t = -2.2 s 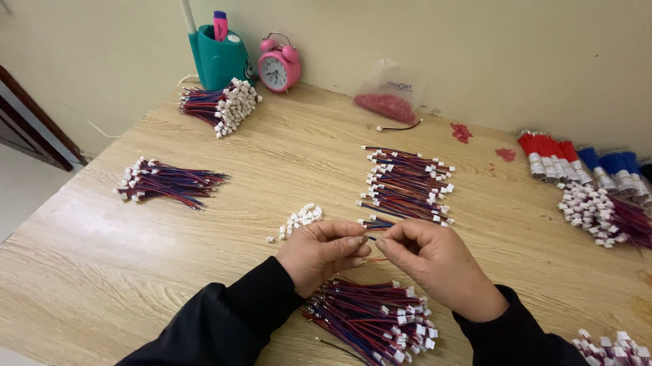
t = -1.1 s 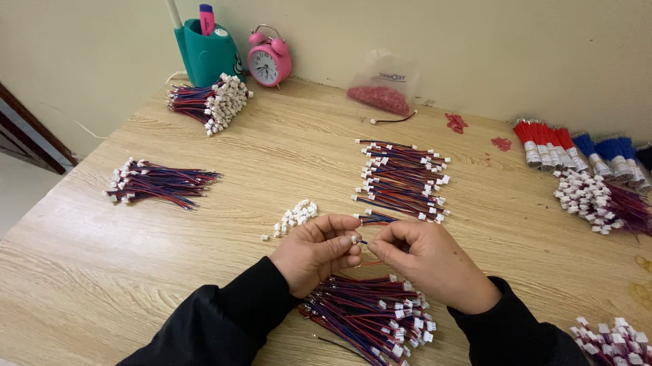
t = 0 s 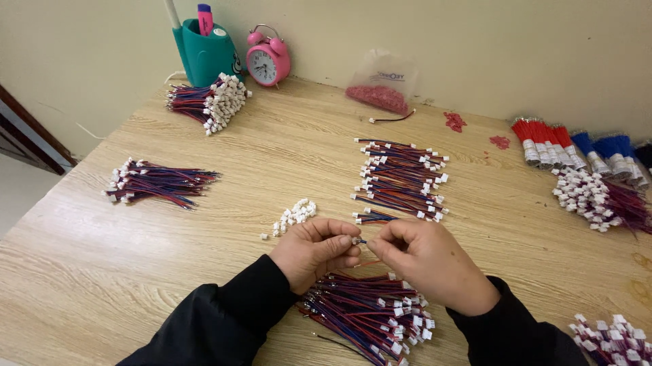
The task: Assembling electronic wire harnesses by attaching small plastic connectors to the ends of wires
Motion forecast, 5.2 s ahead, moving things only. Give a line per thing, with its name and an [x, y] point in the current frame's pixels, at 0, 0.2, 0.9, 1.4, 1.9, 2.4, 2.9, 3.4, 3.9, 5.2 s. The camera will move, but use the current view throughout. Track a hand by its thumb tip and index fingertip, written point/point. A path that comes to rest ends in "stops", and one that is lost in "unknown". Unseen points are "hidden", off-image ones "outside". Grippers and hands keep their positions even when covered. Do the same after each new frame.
right hand: [372, 242]/[381, 257] [372, 240]/[381, 256] [375, 244]/[388, 257] [376, 239]/[383, 255] [371, 243]/[377, 252] [372, 239]/[381, 252] [371, 239]/[381, 253] [373, 242]/[382, 258] [373, 244]/[380, 259] [366, 236]/[363, 242]

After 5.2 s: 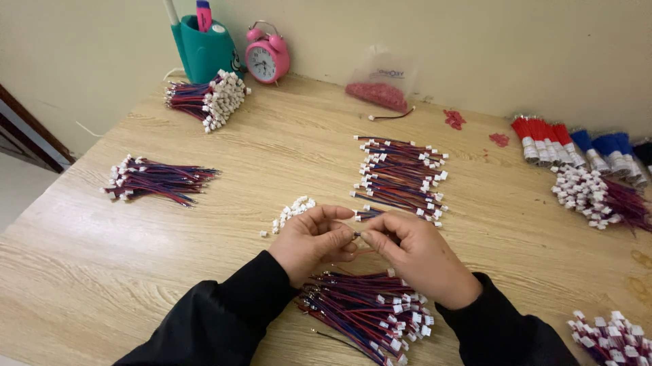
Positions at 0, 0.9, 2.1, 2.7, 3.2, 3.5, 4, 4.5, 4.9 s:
red and blue wire harness: [363, 236] [356, 230] [352, 229] [356, 234] [370, 236] [370, 250] stops
red and blue wire harness: hidden hidden hidden hidden hidden [377, 276] [378, 261] [397, 252] [386, 247]
left hand: [349, 235]/[350, 217] [344, 231]/[346, 215] [346, 232]/[349, 217] [348, 235]/[348, 217] [357, 234]/[360, 210] [364, 270]/[372, 242] [372, 280]/[367, 237] [361, 252]/[365, 254] [348, 241]/[349, 246]
right hand: [365, 233]/[363, 239] [367, 235]/[367, 238] [365, 236]/[367, 237] [360, 237]/[364, 238] [384, 241]/[386, 241] [385, 281]/[387, 272] [413, 268]/[413, 260] [434, 253]/[430, 249] [425, 253]/[423, 246]

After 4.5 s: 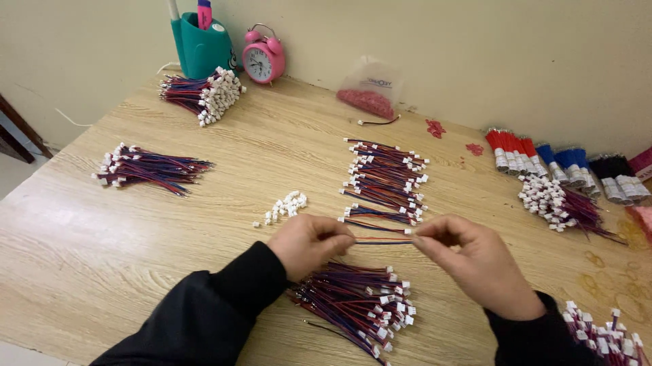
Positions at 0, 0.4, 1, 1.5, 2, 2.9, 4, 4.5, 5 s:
red and blue wire harness: [383, 241] [372, 237] [350, 233] [364, 225] [370, 240] [349, 227] [345, 235] [350, 240] [360, 234]
small white plastic connector: [257, 224] [257, 224] [257, 224] [257, 224] [257, 224] [257, 224] [257, 224] [252, 218] [292, 216]
left hand: [350, 241]/[352, 243] [338, 231]/[338, 237] [344, 234]/[345, 231] [331, 220]/[332, 221] [367, 245]/[361, 247] [345, 229]/[341, 236] [340, 229]/[337, 234] [256, 224]/[253, 211] [321, 204]/[325, 203]
right hand: [416, 241]/[413, 238] [407, 243]/[406, 238] [354, 237]/[356, 245] [397, 225]/[387, 224] [380, 240]/[373, 226] [351, 229]/[353, 234] [349, 234]/[345, 241] [350, 237]/[349, 240] [360, 230]/[358, 232]

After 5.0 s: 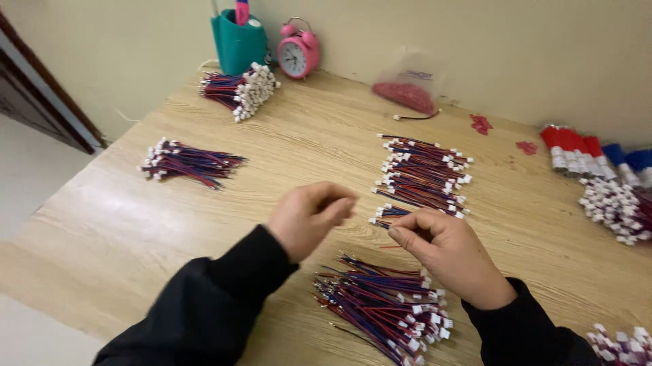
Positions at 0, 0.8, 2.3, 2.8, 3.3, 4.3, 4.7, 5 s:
red and blue wire harness: [392, 236] [407, 227] [402, 226] [401, 228] [400, 225] [390, 224] [395, 225] [399, 225]
small white plastic connector: [322, 214] [391, 214] [392, 217] [394, 219] [394, 220] hidden hidden hidden
left hand: [353, 203]/[357, 202] [384, 209]/[392, 211] [387, 212]/[391, 212] [389, 213]/[391, 211] [391, 216]/[392, 214] [384, 209]/[387, 209] [381, 206]/[382, 208] [384, 208]/[388, 210]
right hand: [392, 232]/[390, 234] [412, 222]/[408, 224] [408, 224]/[408, 227] [408, 227]/[408, 230] [408, 223]/[404, 227] [398, 221]/[393, 220] [400, 228]/[401, 229] [403, 219]/[409, 222]

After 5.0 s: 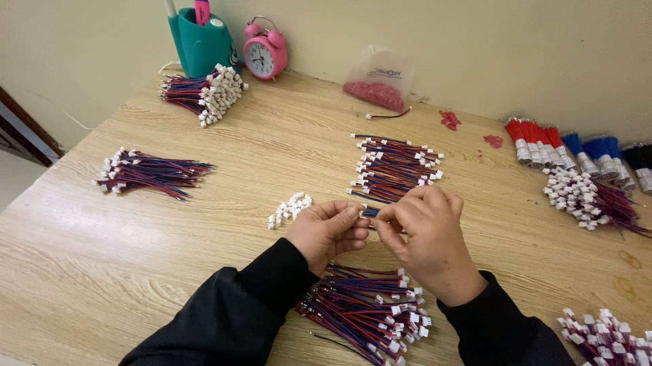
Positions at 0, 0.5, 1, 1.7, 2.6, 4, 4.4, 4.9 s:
red and blue wire harness: [373, 226] [374, 226] [374, 229] [364, 236] stops
red and blue wire harness: hidden hidden hidden [391, 263] [368, 232] [365, 223] stops
left hand: [358, 210]/[362, 211] [361, 213]/[364, 213] [358, 209]/[356, 199] [386, 266]/[389, 256] [360, 234]/[362, 231] [356, 213]/[359, 218] stops
right hand: [376, 220]/[382, 223] [375, 220]/[379, 224] [383, 228]/[371, 229] [401, 264]/[398, 261] [372, 232]/[366, 230] [373, 221]/[369, 229] [371, 223]/[367, 223] [372, 226]/[368, 231]

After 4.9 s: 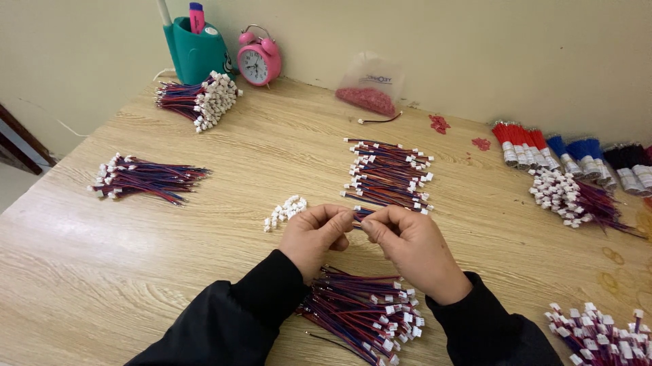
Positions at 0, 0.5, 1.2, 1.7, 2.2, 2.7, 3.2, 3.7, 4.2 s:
left hand: [352, 214]/[353, 217] [357, 219]/[361, 216] [297, 208]/[297, 201] [300, 216]/[294, 215] [346, 219]/[343, 215] [351, 227]/[353, 225] [351, 223]/[353, 224] [343, 221]/[349, 216] [346, 226]/[352, 220]

